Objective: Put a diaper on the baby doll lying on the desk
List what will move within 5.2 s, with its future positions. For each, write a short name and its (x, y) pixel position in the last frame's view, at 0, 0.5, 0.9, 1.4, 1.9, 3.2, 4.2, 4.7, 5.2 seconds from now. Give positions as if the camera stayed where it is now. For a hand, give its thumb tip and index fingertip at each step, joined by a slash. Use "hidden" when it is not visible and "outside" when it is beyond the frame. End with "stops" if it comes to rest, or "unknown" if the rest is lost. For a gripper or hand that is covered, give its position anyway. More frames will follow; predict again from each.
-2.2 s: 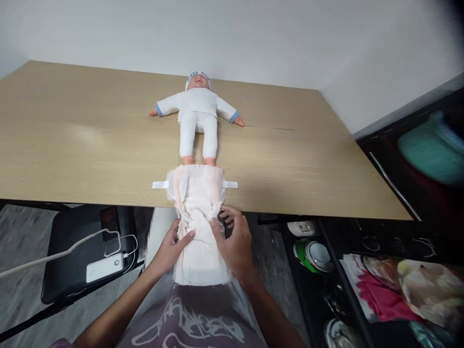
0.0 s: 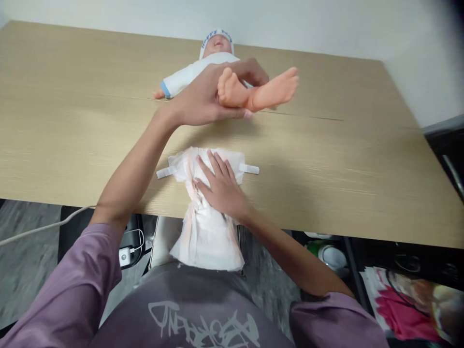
baby doll in white outfit: (218, 82) (214, 72) (216, 82) (218, 94) (214, 98) (213, 112) stops
white disposable diaper: (209, 205) (211, 150) (211, 145) (212, 150) (212, 150) (219, 114) (215, 125) (214, 129) (214, 130)
left hand: (255, 118)/(264, 93) (256, 87)/(252, 64) unknown
right hand: (196, 181)/(196, 158) (196, 126)/(199, 111) (204, 123)/(204, 122) (224, 141)/(238, 99) (245, 156)/(234, 152) (243, 109)/(238, 116) (243, 109)/(244, 117) (243, 130)/(252, 132) (243, 134)/(254, 134)

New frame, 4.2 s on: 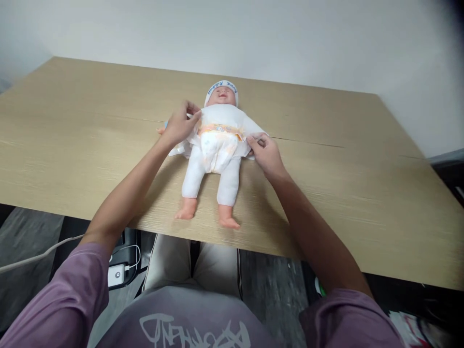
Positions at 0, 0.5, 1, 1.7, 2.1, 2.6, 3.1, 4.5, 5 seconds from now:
left hand: (203, 111)/(199, 112) (247, 144)/(239, 134) (243, 148)/(240, 133) (240, 150)/(238, 130) (240, 150)/(238, 129) (202, 125)/(197, 131) (190, 132)/(184, 134) (207, 122)/(200, 131) (203, 123)/(198, 125)
right hand: (246, 135)/(247, 141) (245, 152)/(254, 154) (246, 155)/(257, 156) unknown

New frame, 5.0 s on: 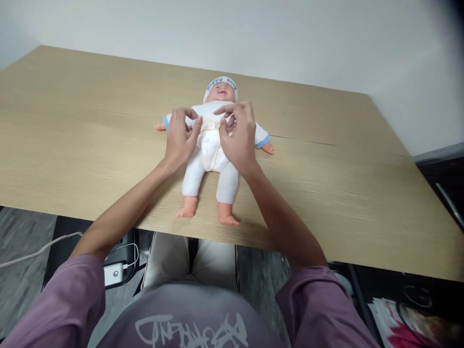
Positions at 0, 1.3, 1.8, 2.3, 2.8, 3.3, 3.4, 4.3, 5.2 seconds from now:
left hand: (204, 120)/(197, 123) (219, 164)/(206, 162) (217, 162)/(203, 150) (214, 165)/(202, 153) (215, 166)/(205, 161) (214, 157)/(208, 155) (216, 164)/(208, 158) (211, 152)/(207, 155) (201, 121)/(188, 117)
right hand: (218, 119)/(214, 115) (220, 167)/(222, 165) (221, 164)/(230, 155) (222, 168)/(227, 170) (220, 167)/(227, 171) (223, 161)/(226, 165) (220, 163)/(226, 167) (228, 161)/(234, 162) (241, 120)/(248, 118)

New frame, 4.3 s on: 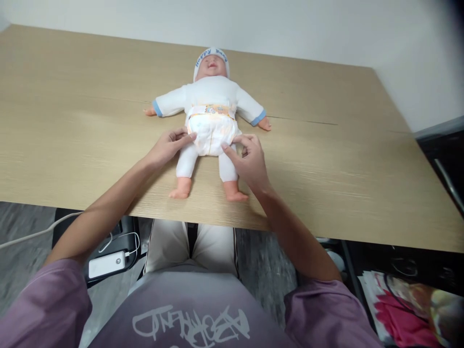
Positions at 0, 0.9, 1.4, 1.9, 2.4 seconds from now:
baby doll in white outfit: (211, 113) (211, 113) (244, 283) (207, 295) (207, 289)
white disposable diaper: (211, 130) (211, 130) (265, 286) (223, 288) (220, 277)
left hand: (201, 134)/(199, 138) (193, 103)/(179, 100) (179, 269)/(168, 243) (167, 302)/(160, 283) (184, 295)/(182, 271)
right hand: (222, 144)/(228, 146) (235, 100)/(242, 99) (266, 213)/(257, 189) (219, 244)/(205, 229) (222, 264)/(220, 252)

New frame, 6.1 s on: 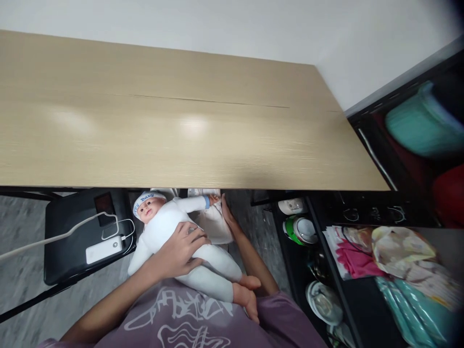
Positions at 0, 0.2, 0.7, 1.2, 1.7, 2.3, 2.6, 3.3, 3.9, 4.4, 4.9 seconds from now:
baby doll in white outfit: (183, 240) (182, 242) (179, 245) (176, 257) (191, 234) (197, 187) (197, 181) (196, 181) (196, 181) (195, 178) (191, 131)
left hand: (204, 258)/(210, 245) (203, 259)/(208, 246) (177, 256)/(180, 246) (147, 268)/(135, 249) (148, 233)/(143, 214) (162, 172)/(159, 166) (163, 166)/(161, 160) (163, 167)/(163, 160) (164, 166)/(160, 154) (161, 165)/(153, 152) (163, 123)/(150, 115)
right hand: (224, 190)/(213, 191) (224, 198)/(222, 190) (180, 209)/(175, 203) (178, 218)/(171, 209) (217, 205)/(218, 190) (224, 167)/(230, 162) (230, 160)/(228, 149) (259, 183)/(256, 181) (265, 222)/(265, 228) (225, 162)/(230, 147) (215, 122)/(222, 117)

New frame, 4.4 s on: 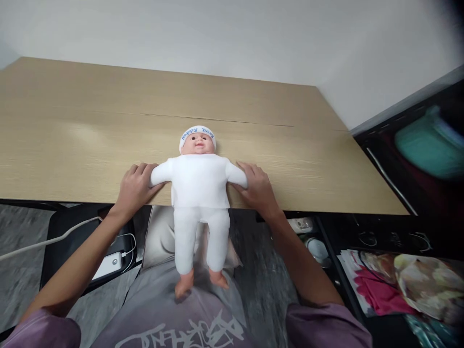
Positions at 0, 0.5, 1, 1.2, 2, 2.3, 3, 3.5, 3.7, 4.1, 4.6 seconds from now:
baby doll in white outfit: (200, 196) (197, 148) (197, 116) (196, 114) (195, 110) stops
left hand: (166, 181)/(159, 168) (170, 140)/(158, 132) (174, 111)/(161, 105) (170, 112)/(158, 104) (157, 113)/(148, 107) (154, 121)/(147, 112) stops
right hand: (231, 180)/(236, 165) (221, 140)/(228, 134) (217, 113)/(224, 105) (223, 118)/(228, 107) (231, 136)/(240, 118) (233, 141)/(241, 125) (232, 135)/(239, 121) (233, 130)/(237, 121) (233, 131)/(238, 121) (233, 128)/(237, 121) (230, 128)/(236, 119)

